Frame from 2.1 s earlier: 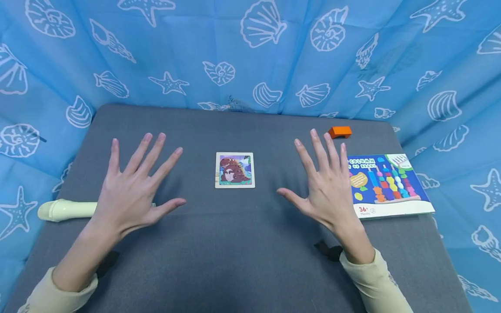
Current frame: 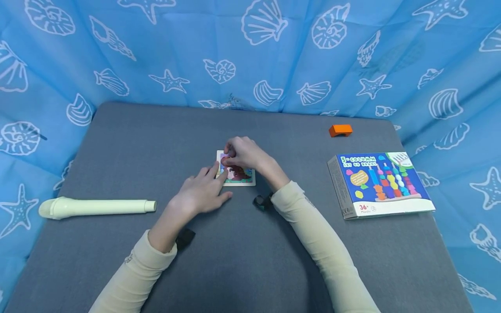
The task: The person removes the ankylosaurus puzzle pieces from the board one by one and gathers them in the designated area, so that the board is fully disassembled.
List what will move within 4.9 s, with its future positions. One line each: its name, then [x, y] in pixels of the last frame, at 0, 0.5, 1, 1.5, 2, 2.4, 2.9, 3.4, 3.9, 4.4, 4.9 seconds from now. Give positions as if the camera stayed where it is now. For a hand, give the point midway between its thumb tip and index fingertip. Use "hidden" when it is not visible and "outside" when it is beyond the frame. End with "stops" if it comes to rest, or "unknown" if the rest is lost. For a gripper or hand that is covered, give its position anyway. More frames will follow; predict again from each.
purple and brown corner puzzle piece: [225, 157] [225, 157] [226, 158] [250, 149] [265, 148] [263, 149] hidden hidden hidden hidden hidden
right hand: [229, 159] [230, 158] [230, 156] [256, 147] [271, 145] [270, 144] [252, 150] [236, 159] [235, 159] [236, 157] [242, 154]

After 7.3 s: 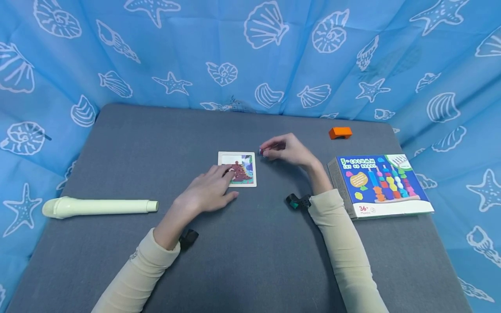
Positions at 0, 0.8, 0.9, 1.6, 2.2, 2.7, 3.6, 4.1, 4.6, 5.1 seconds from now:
purple, white and green corner puzzle piece: [247, 160] [247, 160] [247, 160] [245, 160] [245, 162] [249, 162] [289, 149] [295, 151] stops
right hand: [268, 152] [249, 162] [249, 163] [248, 159] [249, 164] [255, 161] [296, 145] [301, 147] [300, 147] [280, 151]

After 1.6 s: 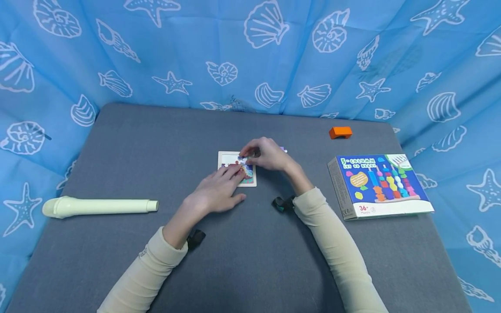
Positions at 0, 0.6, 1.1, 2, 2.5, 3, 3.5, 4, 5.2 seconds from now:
purple, white and green corner puzzle piece: [245, 160] [245, 161] [249, 162] [289, 149] [295, 150] stops
right hand: [248, 159] [249, 164] [255, 161] [296, 145] [301, 147] [300, 147] [280, 151] [248, 162] [230, 166]

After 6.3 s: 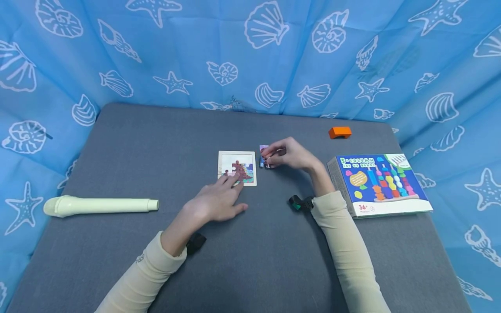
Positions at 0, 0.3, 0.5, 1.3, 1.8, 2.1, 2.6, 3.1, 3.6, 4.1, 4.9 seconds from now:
brown center puzzle piece: [237, 167] [237, 167] [237, 167] [237, 167] [237, 167] [237, 167] [237, 166] [237, 166] [252, 163] [275, 164] [282, 165]
right hand: [269, 159] [272, 160] [272, 161] [268, 159] [252, 162] [245, 164] [242, 165] [243, 164] [257, 160] [282, 160] [288, 161]

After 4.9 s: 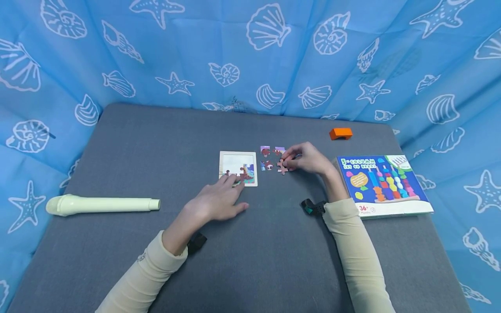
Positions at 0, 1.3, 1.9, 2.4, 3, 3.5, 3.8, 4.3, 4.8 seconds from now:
blue and brown edge puzzle piece: [248, 170] [248, 170] [248, 169] [248, 169] [247, 169] [254, 168] [270, 164] [292, 160] [298, 166]
right hand: [289, 162] [273, 164] [253, 166] [251, 169] [252, 167] [260, 165] [275, 162] [298, 157] [303, 163]

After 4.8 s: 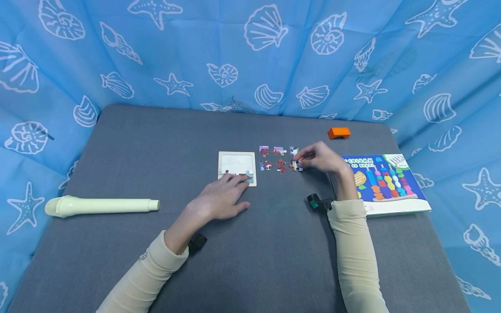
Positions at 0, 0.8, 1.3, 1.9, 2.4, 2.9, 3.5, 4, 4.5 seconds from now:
teal and pink corner puzzle piece: hidden [226, 177] [226, 177] [226, 177] [227, 177] [229, 176] [257, 177] [269, 184] [269, 186]
right hand: [302, 162] [293, 161] [269, 165] [236, 172] [233, 174] [236, 170] [265, 171] [275, 179] [274, 182]

